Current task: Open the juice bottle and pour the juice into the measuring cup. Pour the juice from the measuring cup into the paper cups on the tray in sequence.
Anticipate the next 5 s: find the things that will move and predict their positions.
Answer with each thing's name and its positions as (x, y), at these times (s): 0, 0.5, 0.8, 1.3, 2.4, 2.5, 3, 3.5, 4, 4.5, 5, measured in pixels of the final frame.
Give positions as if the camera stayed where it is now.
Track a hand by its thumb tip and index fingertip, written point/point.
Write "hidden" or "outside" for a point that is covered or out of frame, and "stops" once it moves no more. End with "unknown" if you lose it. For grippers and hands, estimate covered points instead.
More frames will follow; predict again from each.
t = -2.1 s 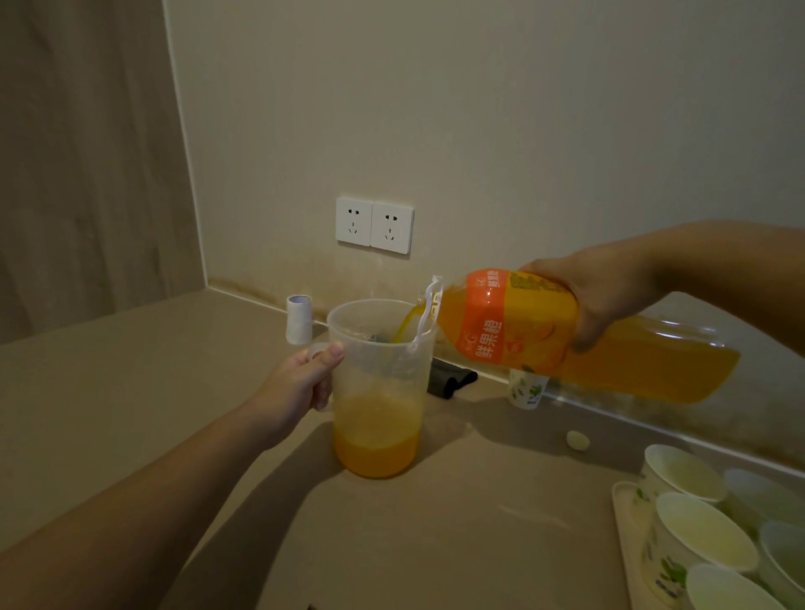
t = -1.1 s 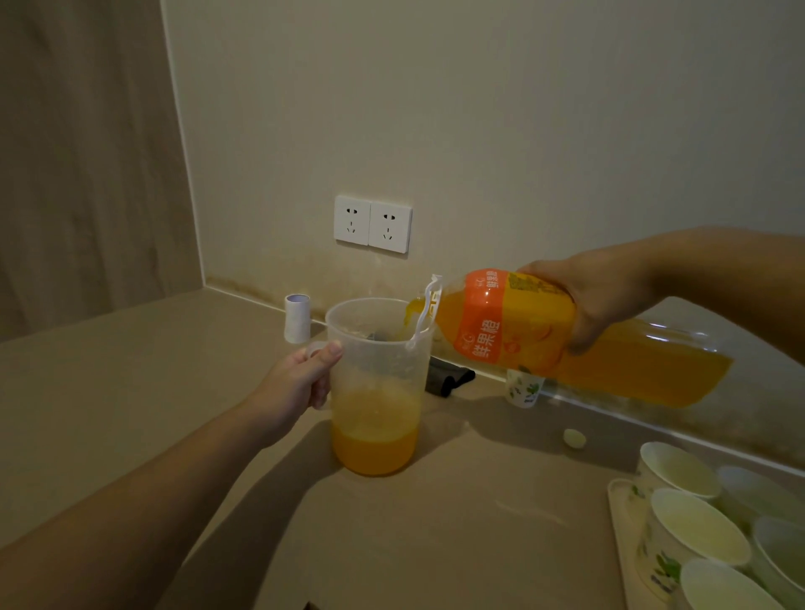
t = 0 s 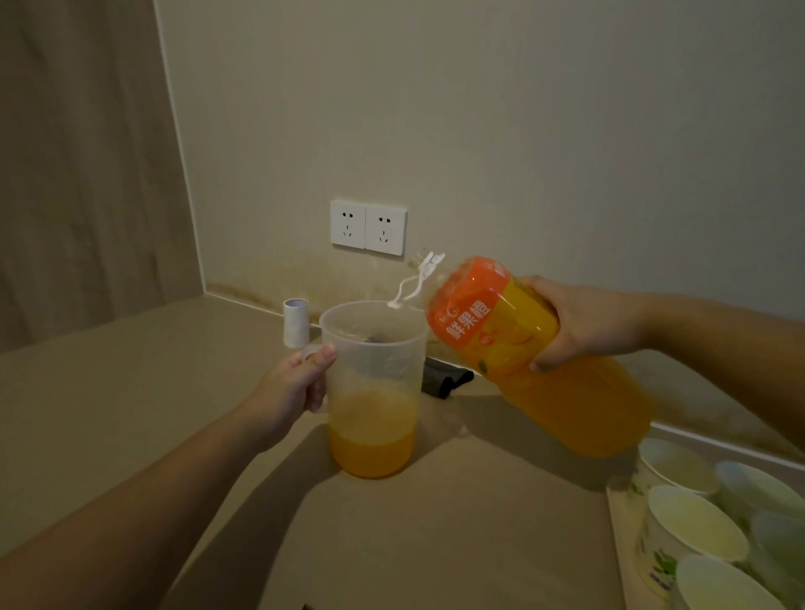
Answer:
large orange juice bottle: (535, 356) (475, 316) (482, 322) (474, 348) (482, 345) stops
translucent plastic measuring cup: (374, 390) (371, 388) (371, 388) (373, 387) (392, 403) (399, 409) (402, 411) (436, 426) (714, 367) outside outside
left hand: (337, 347)/(318, 384) (336, 348)/(318, 384) (334, 348)/(316, 382) (336, 350)/(317, 382) (383, 378)/(361, 405) (404, 391)/(391, 414) (367, 377)/(337, 348) (413, 418)/(394, 359) (710, 366)/(659, 252) outside outside
right hand: (527, 373)/(497, 290) (464, 325)/(494, 265) (469, 327)/(509, 278) (458, 355)/(501, 306) (450, 361)/(453, 344) (435, 373)/(436, 386) (405, 381)/(396, 415) (481, 379)/(490, 414) outside outside outside

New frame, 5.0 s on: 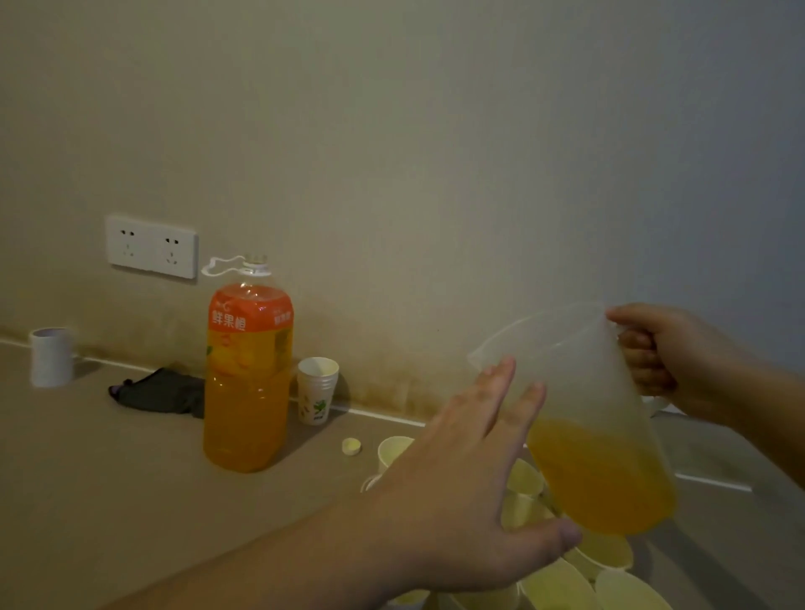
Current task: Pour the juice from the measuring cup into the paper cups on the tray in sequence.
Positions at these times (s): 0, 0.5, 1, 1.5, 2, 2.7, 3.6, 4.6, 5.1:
translucent plastic measuring cup: (581, 418) (555, 417) (542, 419) (547, 424) (539, 425) stops
left hand: (587, 524)/(557, 368) (568, 533)/(522, 376) (543, 538)/(495, 385) (549, 563)/(499, 398) (540, 566)/(489, 404) (517, 558)/(472, 407) (518, 563)/(474, 411) (522, 576)/(478, 416) (522, 575)/(477, 415)
right hand: (608, 313)/(653, 344) (558, 327)/(590, 343) (538, 334)/(564, 346) (535, 337)/(559, 351) (523, 340)/(546, 354) (512, 342)/(532, 355) stops

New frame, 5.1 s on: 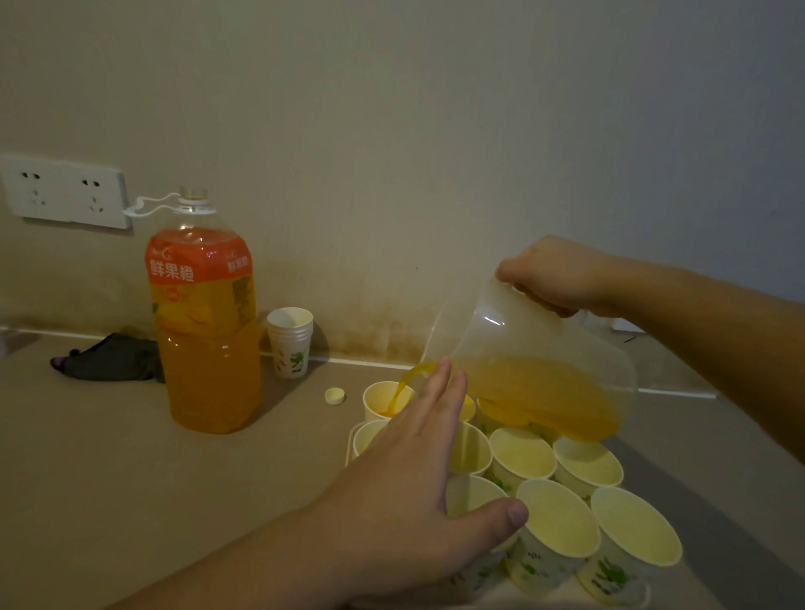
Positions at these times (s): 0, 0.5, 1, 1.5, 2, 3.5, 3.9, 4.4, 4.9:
translucent plastic measuring cup: (532, 360) (532, 358) (532, 359) (533, 359) (533, 361) (524, 363) (556, 353) (596, 368) (610, 381)
left hand: (531, 514)/(472, 352) (531, 516)/(472, 354) (529, 517)/(470, 356) (530, 519)/(470, 355) (529, 525)/(471, 362) (529, 516)/(469, 350) (580, 506)/(517, 332) (609, 530)/(545, 358) (628, 568)/(556, 386)
right hand: (504, 278)/(526, 289) (501, 276)/(522, 288) (499, 277)/(522, 290) (502, 277)/(524, 290) (499, 280)/(521, 291) (506, 271)/(529, 288) (550, 259)/(577, 278) (570, 278)/(597, 295) (571, 288)/(594, 312)

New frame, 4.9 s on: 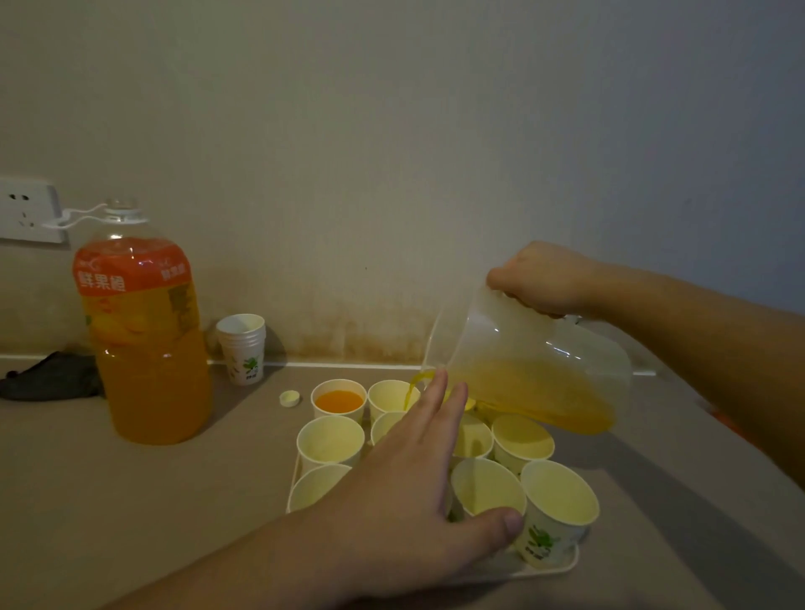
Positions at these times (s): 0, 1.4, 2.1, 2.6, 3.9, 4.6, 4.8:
translucent plastic measuring cup: (531, 361) (527, 368) (523, 363) (522, 363) (519, 362) (516, 360) (515, 358)
left hand: (526, 524)/(471, 367) (520, 529)/(466, 375) (517, 527)/(463, 372) (516, 527)/(462, 374) (514, 530)/(458, 378) (510, 526)/(456, 375) (513, 515)/(457, 365)
right hand: (494, 278)/(513, 298) (489, 287)/(507, 307) (488, 283)/(510, 301) (485, 285)/(507, 304) (476, 284)/(491, 301) (475, 285)/(498, 303) (487, 280)/(510, 297)

